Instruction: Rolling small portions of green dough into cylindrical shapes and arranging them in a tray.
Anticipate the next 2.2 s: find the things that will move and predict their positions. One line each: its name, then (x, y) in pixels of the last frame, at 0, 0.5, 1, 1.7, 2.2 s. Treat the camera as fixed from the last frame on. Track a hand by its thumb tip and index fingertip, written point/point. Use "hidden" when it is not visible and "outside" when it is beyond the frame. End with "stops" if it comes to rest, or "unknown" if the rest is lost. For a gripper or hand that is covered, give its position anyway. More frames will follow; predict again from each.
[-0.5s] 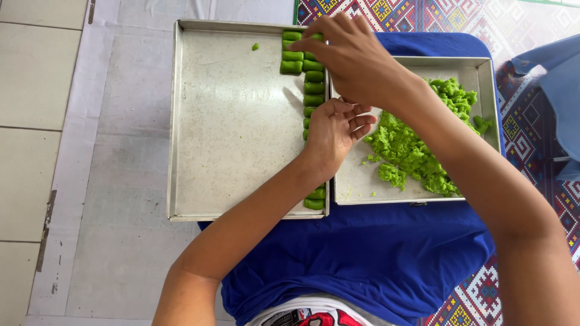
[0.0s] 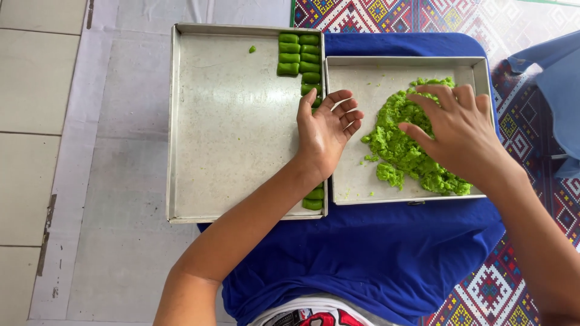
right hand: (405, 127)/(415, 95) (405, 143)/(408, 124) (412, 141)/(409, 128) (420, 141)/(405, 129) (422, 141)/(420, 129)

